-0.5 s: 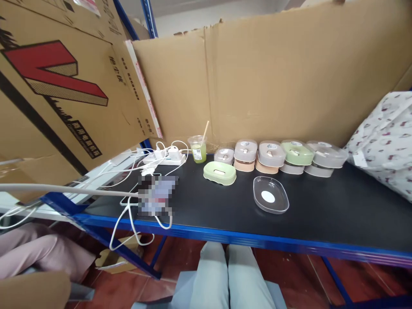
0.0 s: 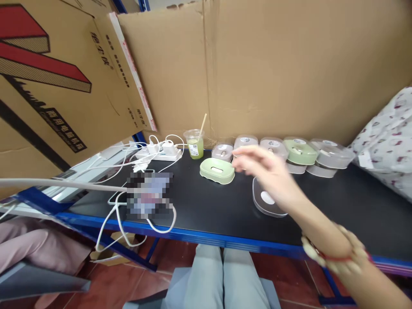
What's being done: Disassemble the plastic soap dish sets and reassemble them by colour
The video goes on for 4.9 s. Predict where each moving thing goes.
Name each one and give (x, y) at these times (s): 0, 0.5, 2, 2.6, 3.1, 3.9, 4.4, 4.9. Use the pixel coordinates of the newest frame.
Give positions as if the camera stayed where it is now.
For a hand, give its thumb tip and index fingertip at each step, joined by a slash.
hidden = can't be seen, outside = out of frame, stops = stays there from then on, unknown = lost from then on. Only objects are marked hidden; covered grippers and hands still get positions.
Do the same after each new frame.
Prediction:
green slotted soap dish shell: (217, 170) (227, 164) (229, 160) (215, 149) (208, 180) (194, 174) (186, 171) (186, 171)
cream soap dish tray: hidden hidden (234, 152) (235, 153) (233, 180) (214, 183) stops
clear lid with round sticker: (268, 198) (268, 198) (268, 198) (268, 198) (268, 198) (243, 188) (239, 183) (239, 183)
lilac slotted soap dish shell: (222, 154) (222, 154) (222, 154) (222, 154) (222, 154) (222, 154) (227, 154) (234, 150)
right hand: (234, 164)/(226, 156) (222, 178)/(223, 171) (232, 172)/(230, 170) (242, 156)/(242, 156) (236, 175)/(245, 184) (235, 177)/(240, 176) (252, 163)/(250, 167) unknown

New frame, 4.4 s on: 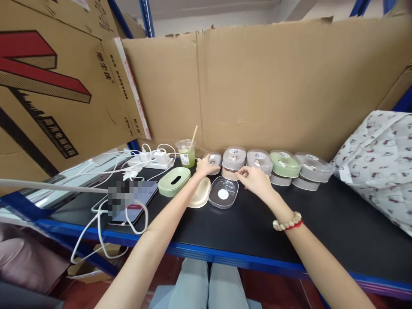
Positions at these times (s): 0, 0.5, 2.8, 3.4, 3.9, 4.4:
lilac slotted soap dish shell: (213, 165) (211, 161) (213, 164) (200, 158) (205, 158) (177, 178)
cream soap dish tray: hidden hidden hidden (220, 163) (296, 201) (284, 203)
clear lid with round sticker: (214, 158) hidden (249, 200) stops
left hand: (218, 168)/(210, 154) (216, 191)/(230, 164) (219, 159)/(212, 155) (201, 147)/(204, 149) (213, 153)/(199, 149) (193, 184)/(172, 166)

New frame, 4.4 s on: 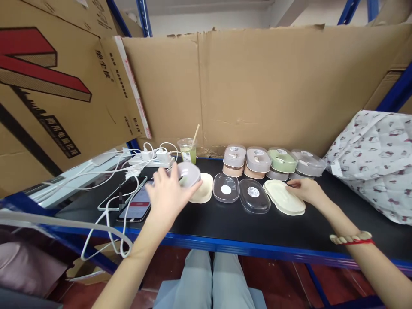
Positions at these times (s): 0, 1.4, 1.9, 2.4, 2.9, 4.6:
lilac slotted soap dish shell: (185, 176) (172, 196) stops
lilac slotted soap dish shell: (234, 159) (225, 176) (219, 170) (224, 177) (224, 177) (204, 157)
clear lid with round sticker: (235, 152) (228, 165) (248, 154) (325, 201) (310, 197) (311, 197)
left hand: (199, 181)/(177, 164) (214, 150)/(227, 155) (199, 152)/(213, 156) (209, 158)/(221, 161) (210, 158)/(221, 161) (198, 144)/(209, 149)
right hand: (286, 187)/(285, 191) (222, 177)/(224, 156) (239, 158)/(242, 146) (297, 191)/(309, 182) (293, 182)/(305, 182) (220, 169)/(224, 165)

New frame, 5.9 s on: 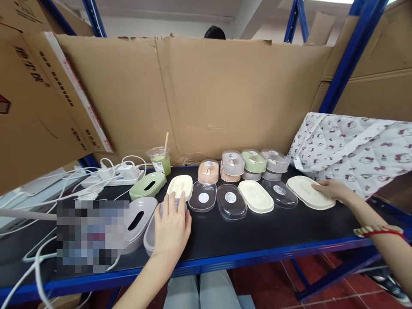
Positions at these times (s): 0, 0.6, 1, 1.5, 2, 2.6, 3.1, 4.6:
lilac slotted soap dish shell: (156, 230) (166, 219) (166, 219) (187, 234) (186, 209) (176, 213) stops
cream soap dish tray: (310, 192) (306, 199) stops
pink slotted soap dish shell: (208, 173) (211, 174) (204, 154) (201, 140) (196, 155) (228, 201) (266, 238) hidden
cream soap dish tray: hidden hidden hidden hidden hidden hidden (263, 231) (215, 251)
clear lid with round sticker: (208, 166) (210, 165) (196, 147) (192, 135) (179, 149) (210, 192) (200, 162) hidden
left hand: (183, 208)/(183, 193) (219, 177)/(203, 162) (211, 155)/(187, 148) (210, 142)/(183, 136) (201, 162)/(172, 145) (223, 202)/(204, 179) (209, 168)/(191, 160) (203, 223)/(212, 212)
right hand: (310, 185)/(313, 193) (275, 177)/(274, 179) (257, 179)/(252, 177) (181, 262)/(177, 238) (196, 195)/(189, 184) (217, 193)/(215, 180) (268, 229)/(256, 220) (230, 213)/(226, 214)

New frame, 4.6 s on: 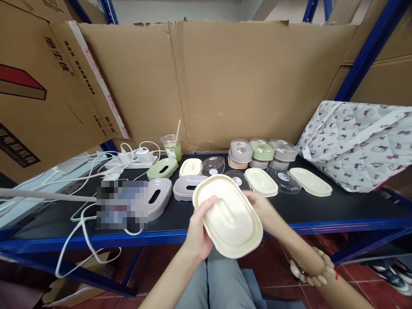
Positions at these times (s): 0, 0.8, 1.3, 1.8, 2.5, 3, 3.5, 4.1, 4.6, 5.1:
pink slotted soap dish shell: hidden (197, 192) (208, 212) (205, 198) (199, 185) (203, 175) (210, 197) (204, 198) stops
cream soap dish tray: (227, 215) (219, 193) (317, 167) (315, 172) (313, 180) stops
lilac slotted soap dish shell: (241, 153) (241, 153) (241, 153) (241, 153) (237, 150) (236, 150) (227, 143) (198, 174) (197, 180) (182, 167)
clear lid with round sticker: (241, 145) (241, 145) (241, 145) (241, 145) (237, 144) (235, 143) (228, 136) (231, 149) (219, 167) (224, 167)
left hand: (216, 195)/(222, 190) (206, 186)/(179, 167) (215, 221)/(210, 184) (216, 203)/(206, 174) (200, 202)/(208, 177) (208, 193)/(211, 168) (221, 209)/(214, 177) (183, 159)/(197, 158) (172, 162)/(204, 166) (186, 169)/(203, 166)
right hand: (240, 188)/(235, 192) (219, 222)/(230, 216) (316, 163)/(320, 169) unknown

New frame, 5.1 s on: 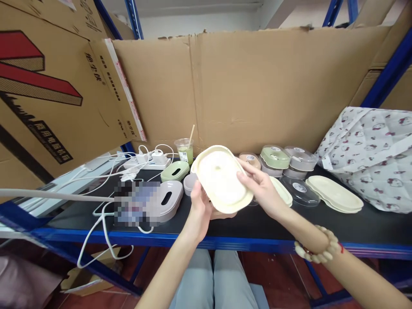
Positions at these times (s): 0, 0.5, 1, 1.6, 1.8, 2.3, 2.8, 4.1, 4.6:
lilac slotted soap dish shell: (197, 172) (189, 196) (177, 186) (202, 163) (201, 167) (198, 169) stops
cream soap dish tray: (223, 179) (197, 192) (223, 192) (280, 186) stops
green slotted soap dish shell: (275, 159) (275, 159) (275, 159) (275, 159) (275, 159) (272, 156) (274, 158) (222, 172) (203, 180)
left hand: (201, 174)/(216, 171) (190, 184)/(210, 191) (182, 183)/(174, 174) (215, 164)/(197, 155) (214, 165)/(198, 157) (233, 168)/(232, 162) (250, 152)/(263, 164) (217, 160)/(219, 164) unknown
right hand: (229, 178)/(219, 166) (212, 216)/(202, 208) (248, 193)/(242, 188) (282, 184)/(283, 175) (282, 182)/(283, 172) (266, 157)/(270, 148) (271, 153)/(271, 147) (226, 181)/(223, 164) (215, 187)/(208, 182)

